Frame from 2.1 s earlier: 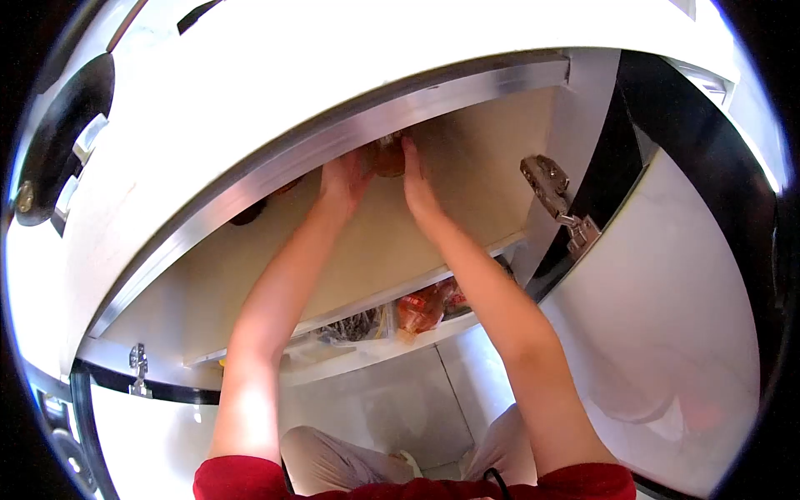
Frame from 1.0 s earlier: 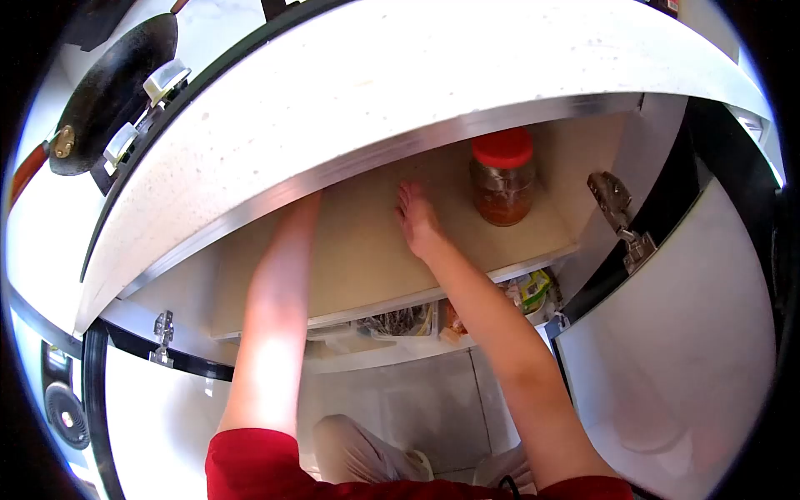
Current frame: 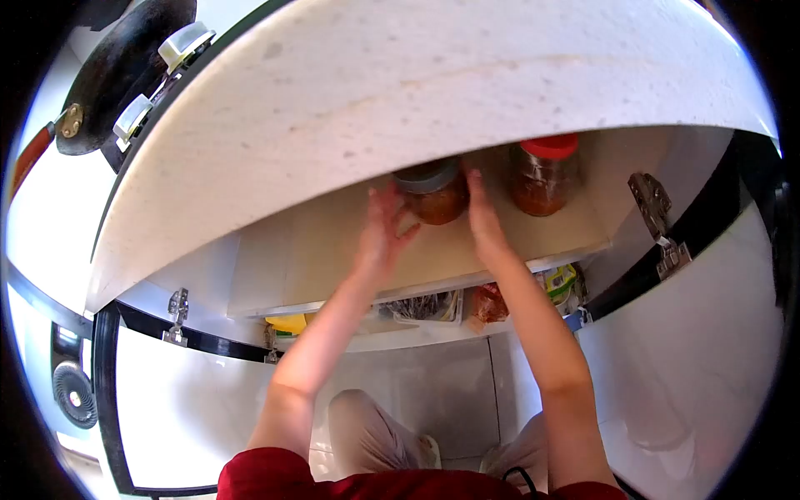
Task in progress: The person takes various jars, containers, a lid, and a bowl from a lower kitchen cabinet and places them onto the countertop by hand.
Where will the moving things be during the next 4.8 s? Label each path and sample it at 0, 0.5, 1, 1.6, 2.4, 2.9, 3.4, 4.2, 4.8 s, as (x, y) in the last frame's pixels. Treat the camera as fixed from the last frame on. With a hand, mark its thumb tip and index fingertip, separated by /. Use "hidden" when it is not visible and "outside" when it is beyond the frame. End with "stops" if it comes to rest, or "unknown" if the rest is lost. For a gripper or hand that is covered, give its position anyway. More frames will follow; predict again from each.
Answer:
glass jar with gray lid: (432, 190) (469, 191) (445, 219) stops
large dark jar with maroon lid: (333, 173) (333, 173) (336, 188) (341, 211) (356, 263) (350, 339) hidden hidden hidden
left hand: (371, 190)/(392, 185) (390, 201)/(371, 195) (332, 157)/(307, 132) (340, 210)/(298, 184) (309, 239)/(327, 226) (328, 278)/(352, 271) outside unknown
right hand: (473, 169)/(466, 177) (519, 181)/(498, 173) (453, 250)/(451, 226) (403, 262)/(401, 225) (357, 262)/(371, 195) (390, 318)/(407, 270) unknown

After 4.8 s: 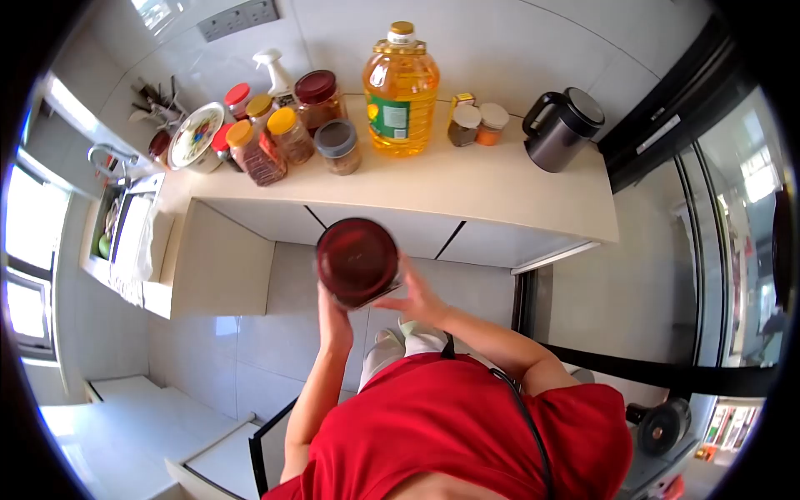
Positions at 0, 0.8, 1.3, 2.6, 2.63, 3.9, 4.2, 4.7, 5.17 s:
large dark jar with maroon lid: (359, 262) (498, 160) (493, 152) (486, 152) stops
left hand: (328, 279)/(333, 262) (467, 154)/(470, 152) (464, 150)/(461, 152) (372, 487)/(369, 474) (374, 493)/(370, 480) outside outside outside outside
right hand: (377, 308)/(390, 241) (497, 187)/(519, 155) (495, 177)/(507, 150) (344, 389)/(342, 394) (339, 402)/(339, 406) outside outside outside outside

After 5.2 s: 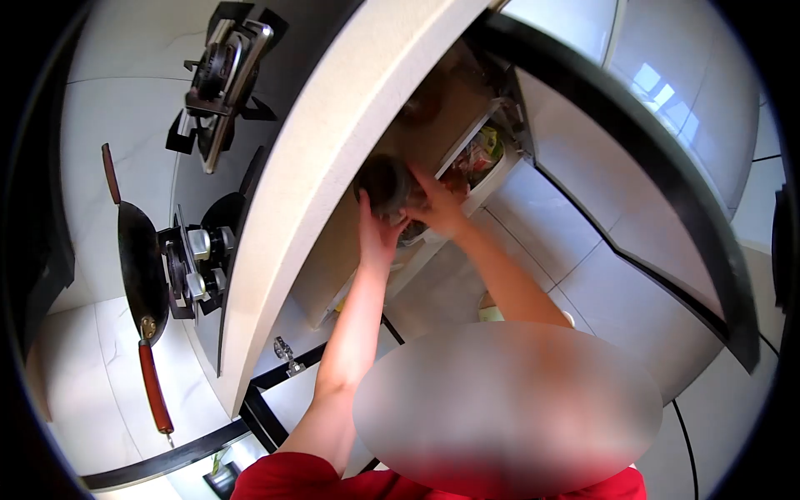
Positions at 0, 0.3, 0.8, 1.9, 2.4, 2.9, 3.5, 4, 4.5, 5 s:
glass jar with gray lid: (388, 187) (413, 319) hidden hidden hidden hidden hidden hidden hidden hidden
left hand: (361, 193)/(382, 182) (379, 313)/(409, 294) unknown
right hand: (403, 215)/(408, 166) (433, 357)/(468, 287) unknown

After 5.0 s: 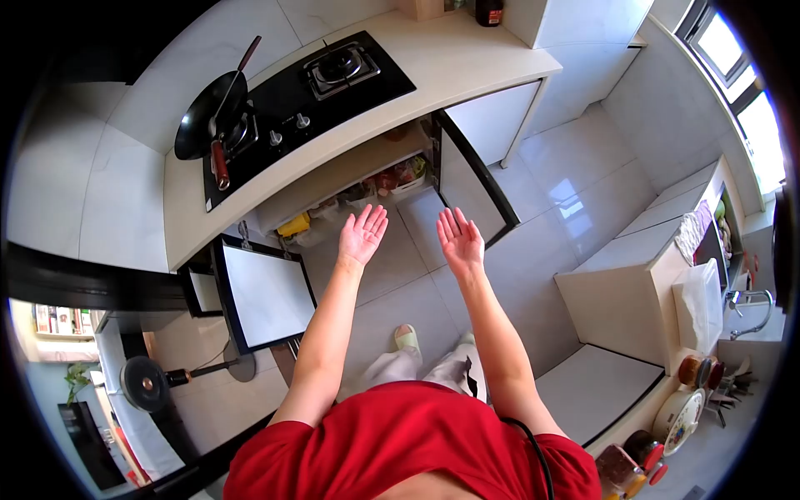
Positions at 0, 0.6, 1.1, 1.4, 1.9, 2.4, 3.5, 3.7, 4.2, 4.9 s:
glass jar with bright red lid: (395, 132) (397, 132) (398, 131) (393, 147) (383, 181) (492, 228) outside outside outside outside
left hand: (354, 213)/(374, 205) (372, 145)/(383, 143) (361, 120)/(366, 120) (367, 121)/(373, 122) (371, 173)/(381, 176) (480, 202)/(488, 210) outside outside outside outside
right hand: (472, 219)/(457, 206) (427, 128)/(416, 125) (411, 127)/(411, 121) (392, 125)/(402, 111) (386, 188)/(405, 171) (487, 254)/(532, 234) outside outside outside outside

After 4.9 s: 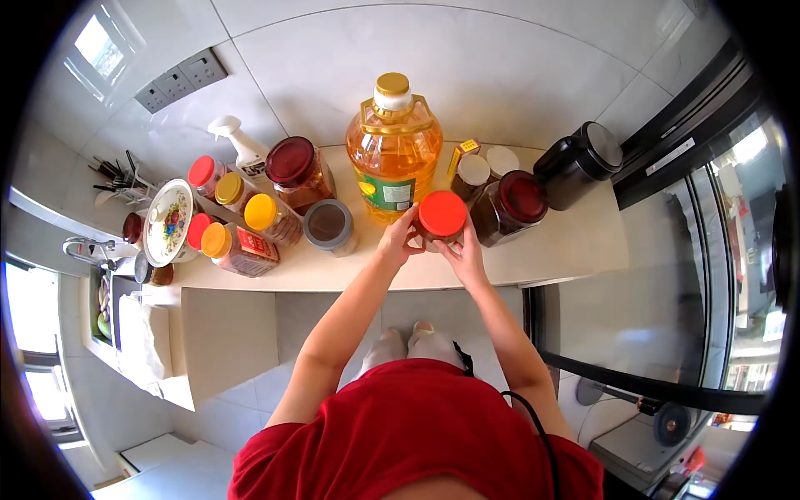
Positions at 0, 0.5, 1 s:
left hand: (414, 204)/(422, 212) (401, 234)/(407, 231) (347, 470)/(344, 460)
right hand: (436, 243)/(460, 208) (437, 257)/(454, 232) (365, 396)/(354, 394)

